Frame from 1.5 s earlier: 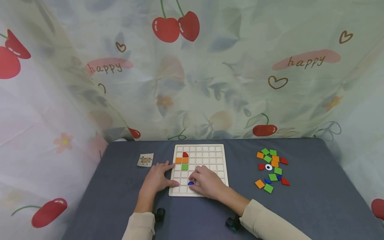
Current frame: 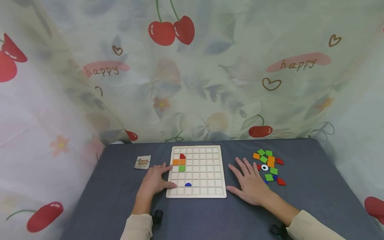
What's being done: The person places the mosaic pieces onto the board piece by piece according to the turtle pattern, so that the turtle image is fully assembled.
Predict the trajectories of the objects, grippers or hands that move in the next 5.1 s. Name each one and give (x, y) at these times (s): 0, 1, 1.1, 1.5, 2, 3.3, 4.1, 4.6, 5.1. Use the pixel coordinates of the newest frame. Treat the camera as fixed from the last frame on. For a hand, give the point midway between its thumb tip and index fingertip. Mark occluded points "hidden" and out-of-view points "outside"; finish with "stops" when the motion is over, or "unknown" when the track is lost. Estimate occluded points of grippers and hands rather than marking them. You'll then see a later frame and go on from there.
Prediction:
orange square tile: (256, 184) (256, 184) (256, 184) (256, 182) (242, 175) (198, 166) (189, 167) stops
right hand: (227, 174) (248, 179) (250, 180) (251, 181) (238, 174) (196, 165) (188, 167) (187, 164) (193, 160)

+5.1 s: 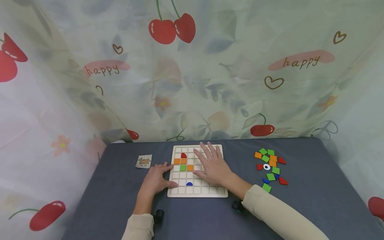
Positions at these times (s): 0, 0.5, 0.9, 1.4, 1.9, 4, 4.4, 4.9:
red quarter-circle tile: (259, 167) (259, 167) (259, 167) (259, 167) (259, 167) (204, 159) (195, 160) (190, 162)
right hand: (194, 159) (209, 161) (224, 163) (249, 164) (255, 166) (206, 157) (196, 158) (190, 158)

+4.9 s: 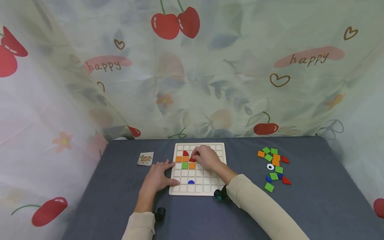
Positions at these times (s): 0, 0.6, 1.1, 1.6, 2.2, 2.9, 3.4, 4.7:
orange square tile: (261, 154) (261, 154) (261, 154) (261, 154) (261, 154) (261, 154) (259, 156) (211, 162)
right hand: (192, 156) (192, 158) (194, 151) (207, 152) (231, 153) (255, 151) (256, 155) (211, 161)

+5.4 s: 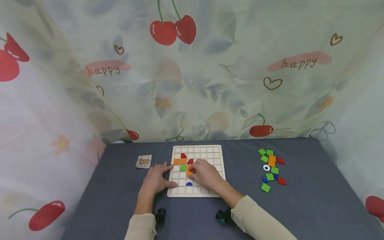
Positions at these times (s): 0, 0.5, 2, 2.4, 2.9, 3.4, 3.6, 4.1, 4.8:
round white eye tile: (266, 168) (266, 168) (266, 168) (266, 168) (266, 168) (266, 168) (266, 167) (264, 167) (248, 163)
right hand: (189, 171) (190, 172) (212, 165) (228, 163) (247, 161) (260, 163) (263, 165) (262, 166) (244, 161)

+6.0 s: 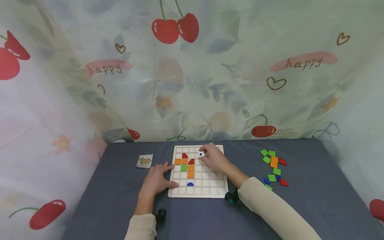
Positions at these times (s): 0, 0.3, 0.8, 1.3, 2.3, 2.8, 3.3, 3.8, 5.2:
round white eye tile: (202, 154) (190, 153) (180, 152) (178, 155) stops
right hand: (199, 153) (189, 152) (179, 152) (177, 153) (188, 151) (201, 155) (219, 156) (238, 154) (256, 153)

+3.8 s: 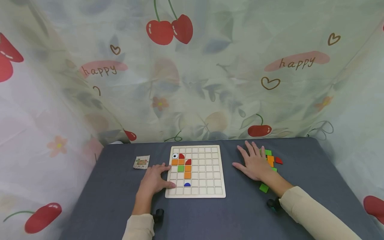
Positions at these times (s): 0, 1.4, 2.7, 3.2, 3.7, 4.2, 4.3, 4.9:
green square tile: hidden (254, 154) (206, 161) (195, 167) stops
right hand: (235, 153) (253, 153) (205, 160) (194, 166) (194, 166) (194, 164) (195, 164) (216, 165)

